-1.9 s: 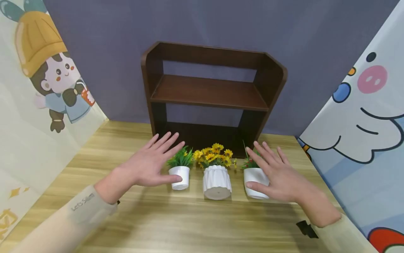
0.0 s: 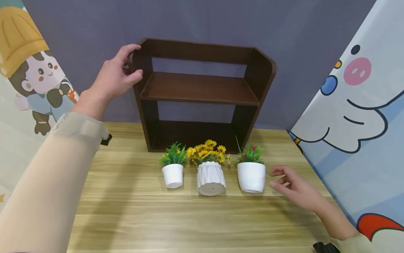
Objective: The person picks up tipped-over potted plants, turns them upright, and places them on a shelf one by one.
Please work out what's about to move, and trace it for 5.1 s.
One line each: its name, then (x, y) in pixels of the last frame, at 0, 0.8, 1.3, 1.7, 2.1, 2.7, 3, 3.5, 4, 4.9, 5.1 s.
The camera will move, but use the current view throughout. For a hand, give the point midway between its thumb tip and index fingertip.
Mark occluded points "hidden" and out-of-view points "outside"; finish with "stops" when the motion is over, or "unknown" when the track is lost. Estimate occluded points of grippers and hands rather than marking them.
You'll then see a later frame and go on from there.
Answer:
right hand: (274, 178) (262, 176) (259, 174) (259, 175) (258, 175) (260, 174) (259, 172) stops

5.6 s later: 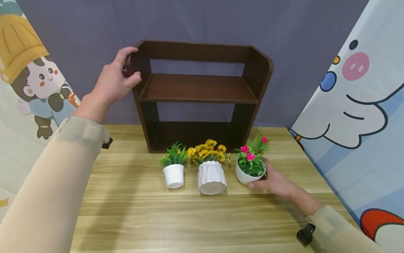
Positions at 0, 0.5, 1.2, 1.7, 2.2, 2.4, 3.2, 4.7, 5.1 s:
pink flowers in smooth white pot: (251, 164) (251, 164) (252, 165) (254, 162) (251, 156) (250, 151) (246, 125) (238, 68) (235, 68)
right hand: (256, 171) (255, 171) (255, 171) (257, 168) (255, 162) (254, 159) (247, 134) (240, 76) (237, 75)

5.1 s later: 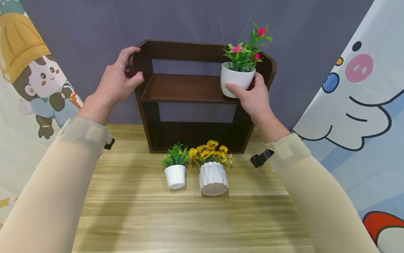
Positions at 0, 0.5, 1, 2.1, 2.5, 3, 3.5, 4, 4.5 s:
right hand: (240, 75) (242, 78) (243, 79) (245, 79) (245, 80) (250, 92) (243, 137) (230, 172) (222, 173)

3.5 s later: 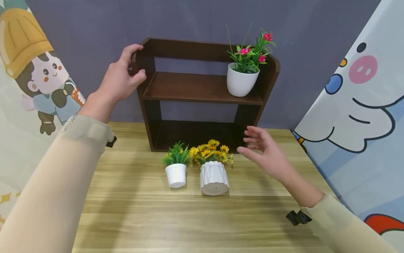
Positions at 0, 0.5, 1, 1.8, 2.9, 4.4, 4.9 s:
yellow flowers in ribbed white pot: (213, 167) (213, 167) (213, 167) (213, 167) (213, 167) (214, 160) (214, 158)
right hand: (246, 137) (231, 171) (223, 172) (213, 173) (214, 175) (219, 172) (220, 170)

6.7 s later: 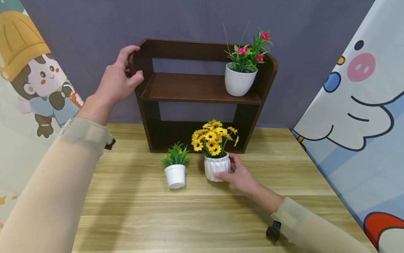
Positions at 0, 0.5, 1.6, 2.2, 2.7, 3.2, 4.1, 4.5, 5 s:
yellow flowers in ribbed white pot: (216, 153) (215, 152) (215, 154) (215, 154) (215, 154) (214, 151) (217, 137) (217, 124) (214, 103)
right hand: (223, 164) (222, 164) (219, 164) (223, 164) (215, 167) (216, 166) (220, 149) (220, 137) (217, 118)

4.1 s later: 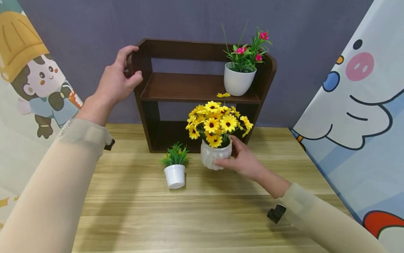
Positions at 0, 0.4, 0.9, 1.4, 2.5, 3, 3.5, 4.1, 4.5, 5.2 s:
yellow flowers in ribbed white pot: (216, 137) (216, 124) (213, 103) (209, 81) (202, 65) (203, 64) stops
right hand: (219, 148) (220, 137) (216, 118) (211, 98) (204, 79) (203, 77) (206, 74) (208, 74) (208, 77) (208, 103)

